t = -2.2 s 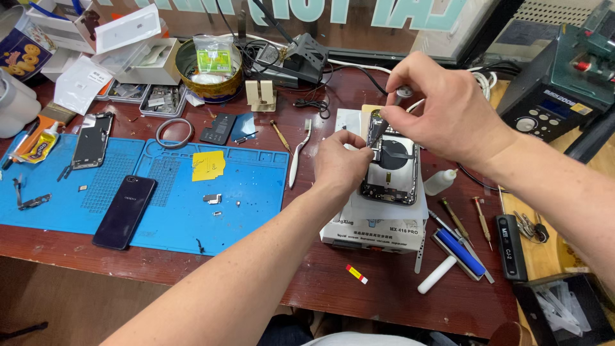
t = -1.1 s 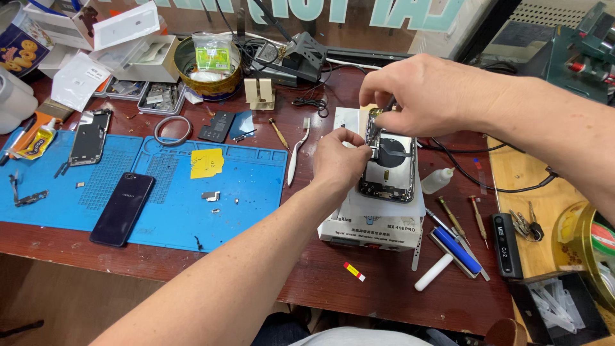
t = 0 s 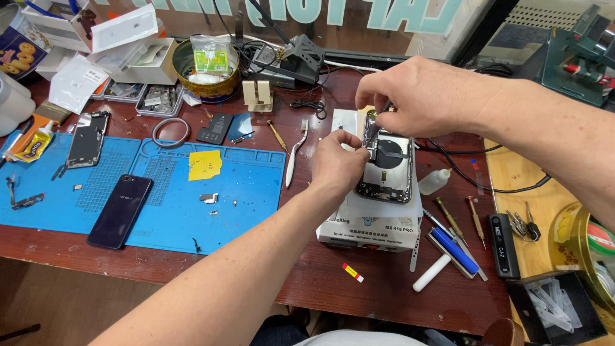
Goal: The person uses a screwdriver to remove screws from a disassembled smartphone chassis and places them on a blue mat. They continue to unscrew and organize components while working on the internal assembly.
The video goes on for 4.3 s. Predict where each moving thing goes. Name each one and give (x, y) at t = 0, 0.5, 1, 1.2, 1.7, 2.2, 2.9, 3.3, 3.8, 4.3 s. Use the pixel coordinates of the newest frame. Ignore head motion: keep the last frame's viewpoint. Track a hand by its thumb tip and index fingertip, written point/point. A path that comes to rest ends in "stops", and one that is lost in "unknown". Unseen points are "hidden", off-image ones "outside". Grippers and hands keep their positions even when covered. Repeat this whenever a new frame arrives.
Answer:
silver-gray precision screwdriver: (382, 115) (376, 126) (427, 140) (453, 160) (433, 204) (428, 191) (427, 185) (457, 165) (319, 103) (299, 192)
left hand: (366, 155)/(359, 151) (365, 157)/(357, 153) (366, 157)/(358, 151) (364, 157)/(358, 152) (366, 165)/(359, 157) (371, 161)/(358, 158) (372, 163)/(358, 158) (375, 149)/(355, 141) (320, 113)/(325, 114) (300, 206)/(293, 206)
right hand: (380, 119)/(362, 102) (374, 121)/(365, 101) (445, 127)/(438, 110) (451, 122)/(441, 109) (394, 157)/(396, 132) (396, 151)/(392, 132) (398, 150)/(389, 134) (437, 110)/(428, 109) (463, 63)/(447, 51) (478, 187)/(470, 186)

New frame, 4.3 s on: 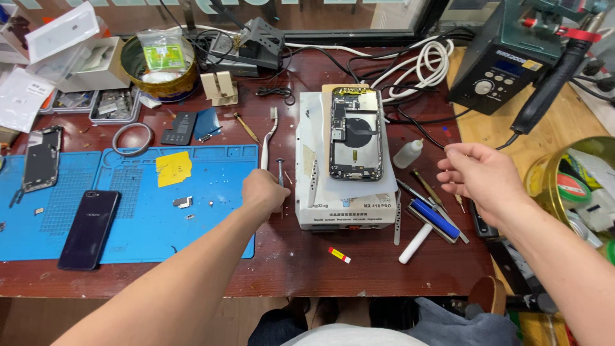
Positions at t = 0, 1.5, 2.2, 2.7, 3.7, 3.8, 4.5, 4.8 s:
silver-gray precision screwdriver: (281, 181) (287, 192) stops
brass precision screwdriver: (247, 128) (237, 102) (145, 164) (147, 173) (134, 80) (154, 80) (256, 81) (294, 77)
left hand: (284, 195)/(277, 196) (241, 122)/(237, 121) (127, 216)/(132, 205) (128, 217)/(134, 207) (129, 138)/(133, 137) (150, 141)/(151, 140) (232, 136)/(229, 141) (264, 129)/(258, 136)
right hand: (453, 153)/(446, 152) (250, 121)/(264, 110) (136, 170)/(148, 157) (140, 179)/(153, 167) (112, 89)/(156, 18) (132, 91)/(180, 22) (232, 93)/(288, 24) (270, 86)/(333, 22)

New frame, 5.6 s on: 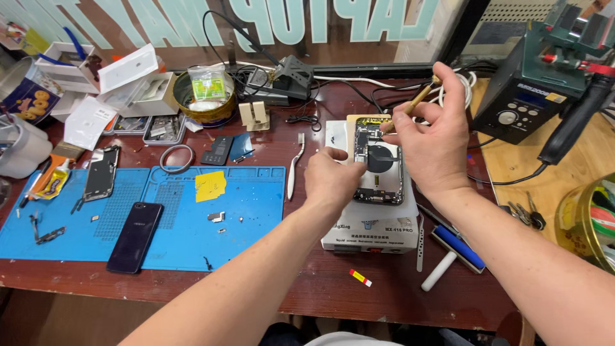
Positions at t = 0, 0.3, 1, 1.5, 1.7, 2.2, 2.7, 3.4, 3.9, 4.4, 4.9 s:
brass precision screwdriver: (413, 103) (406, 114) (388, 128) (387, 129) (386, 129) (364, 137) (364, 139) (371, 138) (370, 134) (382, 132) (249, 155)
left hand: (362, 166)/(343, 158) (368, 166)/(350, 158) (364, 174)/(354, 170) (362, 174)/(357, 171) (363, 174)/(358, 169) (363, 172)/(358, 168) (362, 173)/(358, 167) (363, 173)/(359, 166) (363, 172)/(359, 165) (335, 150)/(339, 157) (222, 186)/(231, 193)
right hand: (398, 113)/(433, 67) (393, 124)/(424, 79) (376, 142)/(400, 95) (376, 144)/(398, 96) (374, 143)/(396, 96) (363, 138)/(362, 118) (359, 148)/(361, 135) (368, 143)/(354, 130) (367, 144)/(353, 125) (376, 125)/(380, 126) (245, 147)/(247, 155)

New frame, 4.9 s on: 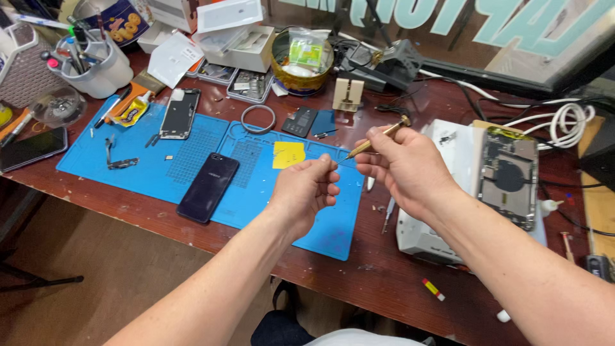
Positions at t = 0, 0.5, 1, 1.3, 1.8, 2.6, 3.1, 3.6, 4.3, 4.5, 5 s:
brass precision screwdriver: (376, 140) (346, 137) (356, 144) (376, 140) (557, 93) outside outside outside outside outside outside
small metal bracket: hidden hidden hidden hidden (459, 137) (538, 159) (537, 154) (543, 161) (548, 164) stops
left hand: (325, 164)/(330, 173) (254, 182)/(254, 177) (252, 186)/(254, 182) (264, 165)/(264, 168) (432, 129)/(443, 138) (521, 158)/(537, 164) (520, 160)/(533, 166) (517, 164)/(528, 171) (523, 165)/(533, 170) (523, 166)/(535, 171) (521, 161)/(534, 172)
right hand: (376, 130)/(371, 139) (348, 127)/(344, 136) (357, 136)/(352, 144) (377, 132)/(370, 139) (536, 95)/outside outside (614, 136)/outside (608, 140)/outside (613, 142)/outside (611, 143)/outside (612, 145)/outside

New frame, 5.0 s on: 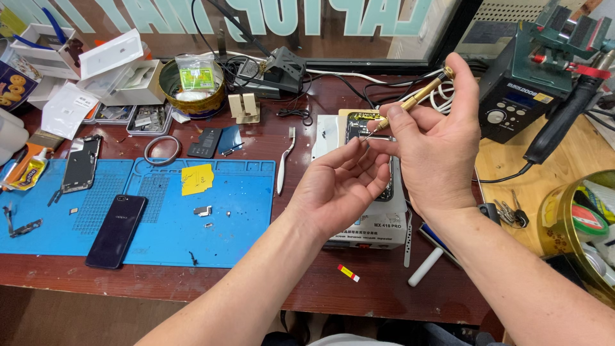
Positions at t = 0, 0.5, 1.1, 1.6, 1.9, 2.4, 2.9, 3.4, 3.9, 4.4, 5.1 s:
brass precision screwdriver: (411, 101) (384, 110) (378, 121) (378, 122) (374, 123) (354, 134) (346, 128) (339, 137) (338, 137) (337, 136) (405, 141)
left hand: (351, 137)/(364, 144) (346, 169)/(338, 162) (351, 171)/(346, 161) (351, 170)/(346, 160) (351, 170)/(346, 160) (351, 160)/(346, 160) (355, 159)/(342, 165) (348, 165)/(339, 165) (349, 164)/(340, 166) (349, 167)/(341, 166) (352, 166)/(343, 161)
right hand: (390, 108)/(447, 55) (368, 124)/(400, 71) (364, 135)/(394, 86) (364, 135)/(395, 87) (362, 136)/(391, 85) (349, 149)/(352, 105) (340, 134)/(345, 125) (331, 148)/(329, 124) (341, 147)/(332, 126) (348, 142)/(328, 126) (426, 130)/(427, 139)

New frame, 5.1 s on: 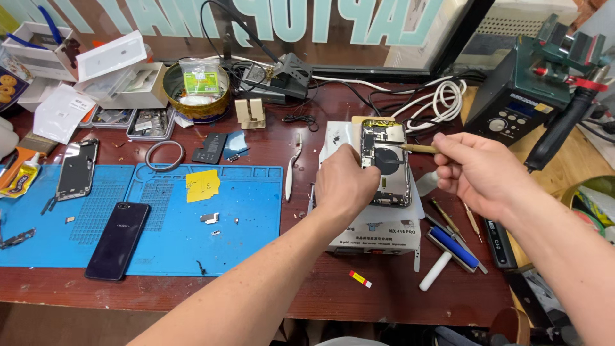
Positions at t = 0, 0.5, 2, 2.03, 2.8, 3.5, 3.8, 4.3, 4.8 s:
brass precision screwdriver: (419, 148) (428, 152) (416, 152) (415, 152) (409, 172) (399, 142) (388, 135) (428, 147) (415, 189)
left hand: (367, 173)/(357, 167) (354, 177)/(351, 162) (363, 165)/(353, 162) (363, 166)/(353, 162) (370, 166)/(352, 158) (368, 164)/(352, 158) (368, 165)/(350, 148) (364, 170)/(348, 148) (363, 206)/(356, 173)
right hand: (440, 138)/(440, 146) (432, 143)/(429, 146) (413, 146)/(407, 149) (415, 145)/(408, 148) (400, 149)/(390, 152) (380, 152)/(383, 158) (371, 152)/(378, 155) (409, 156)/(410, 159) (389, 210)/(396, 181)

